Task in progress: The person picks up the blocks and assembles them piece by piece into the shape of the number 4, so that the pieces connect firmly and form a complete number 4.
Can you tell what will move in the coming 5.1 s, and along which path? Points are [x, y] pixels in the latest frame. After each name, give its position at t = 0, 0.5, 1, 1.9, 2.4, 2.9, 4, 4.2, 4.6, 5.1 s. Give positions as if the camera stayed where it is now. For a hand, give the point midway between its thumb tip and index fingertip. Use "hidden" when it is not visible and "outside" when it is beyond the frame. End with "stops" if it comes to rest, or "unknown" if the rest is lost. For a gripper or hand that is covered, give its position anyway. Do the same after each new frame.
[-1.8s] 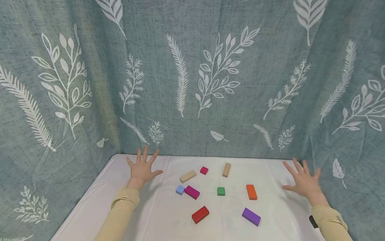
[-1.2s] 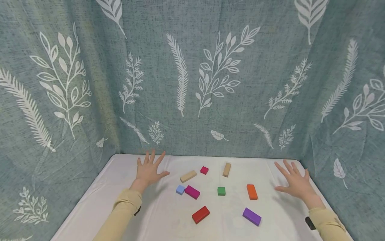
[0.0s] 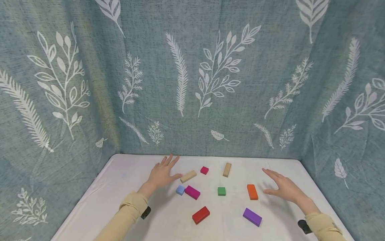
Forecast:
left hand: [173, 164] [179, 169] [187, 178] [193, 193] [195, 201] [195, 209] stops
right hand: [254, 178] [252, 180] [247, 184] [241, 195] [240, 202] [242, 210] [241, 216] stops

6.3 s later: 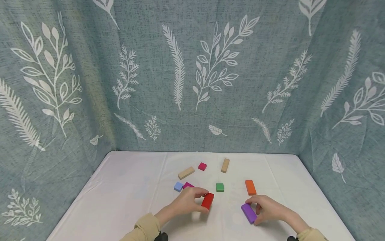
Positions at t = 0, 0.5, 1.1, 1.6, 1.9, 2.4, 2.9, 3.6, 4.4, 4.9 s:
red rectangular block: [207, 202] [210, 198] [216, 195] [220, 193] [221, 194] [220, 195] [220, 196] stops
left hand: [202, 199] [204, 195] [211, 192] [214, 191] [215, 191] [214, 192] [214, 194] [214, 195] [216, 194] [215, 189]

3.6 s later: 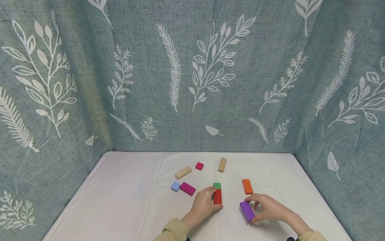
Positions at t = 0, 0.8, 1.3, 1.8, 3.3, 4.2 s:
purple rectangular block: [247, 212] [248, 213] [248, 213] [246, 209] [230, 198] [223, 205]
right hand: [238, 207] [239, 209] [238, 209] [236, 206] [221, 195] [213, 203]

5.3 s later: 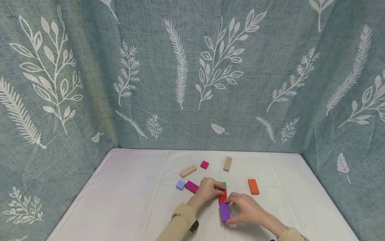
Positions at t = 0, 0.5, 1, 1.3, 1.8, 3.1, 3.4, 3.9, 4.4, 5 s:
right hand: [216, 210] [216, 211] [216, 211] [215, 211] [215, 212] [240, 164] [246, 162] [247, 173] [245, 182] [244, 185]

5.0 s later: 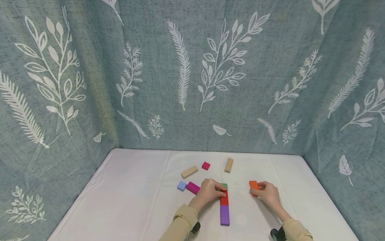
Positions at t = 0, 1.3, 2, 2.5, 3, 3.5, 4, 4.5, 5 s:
orange rectangular block: [254, 188] [254, 180] [252, 173] [248, 174] [243, 176] [241, 177] [239, 179] [237, 183] [236, 185]
right hand: [246, 186] [246, 179] [243, 171] [240, 172] [235, 174] [233, 176] [231, 177] [229, 180] [228, 182]

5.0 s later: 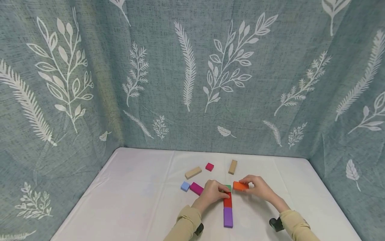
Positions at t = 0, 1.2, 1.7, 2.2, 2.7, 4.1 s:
right hand: [232, 184] [229, 188] [229, 188] [229, 189] [229, 188] [230, 164]

